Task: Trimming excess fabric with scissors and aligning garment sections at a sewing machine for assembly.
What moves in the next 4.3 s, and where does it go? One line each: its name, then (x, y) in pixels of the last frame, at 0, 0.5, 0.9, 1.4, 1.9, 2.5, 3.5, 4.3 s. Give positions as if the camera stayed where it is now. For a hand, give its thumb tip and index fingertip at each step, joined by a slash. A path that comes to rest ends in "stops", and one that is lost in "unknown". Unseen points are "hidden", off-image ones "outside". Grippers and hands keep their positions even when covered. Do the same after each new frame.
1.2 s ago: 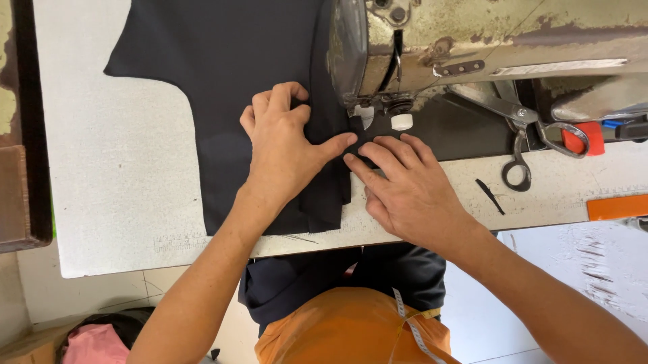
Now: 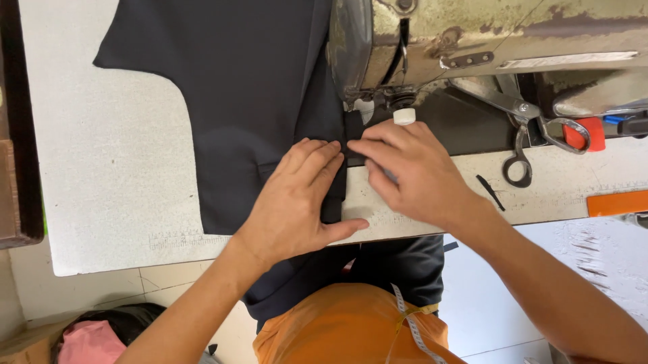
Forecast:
left hand: (359, 205)/(343, 156) (337, 165)/(343, 155) (342, 176)/(343, 156) (356, 200)/(346, 156) (356, 200)/(345, 157) (355, 194)/(344, 154) (335, 163)/(343, 149) (330, 158)/(339, 146)
right hand: (372, 163)/(351, 146) (354, 153)/(354, 155) (350, 150)/(365, 157) (385, 147)/(381, 132) (361, 179)/(354, 146) (368, 176)/(358, 149) (354, 146)/(351, 146) (360, 149)/(358, 151)

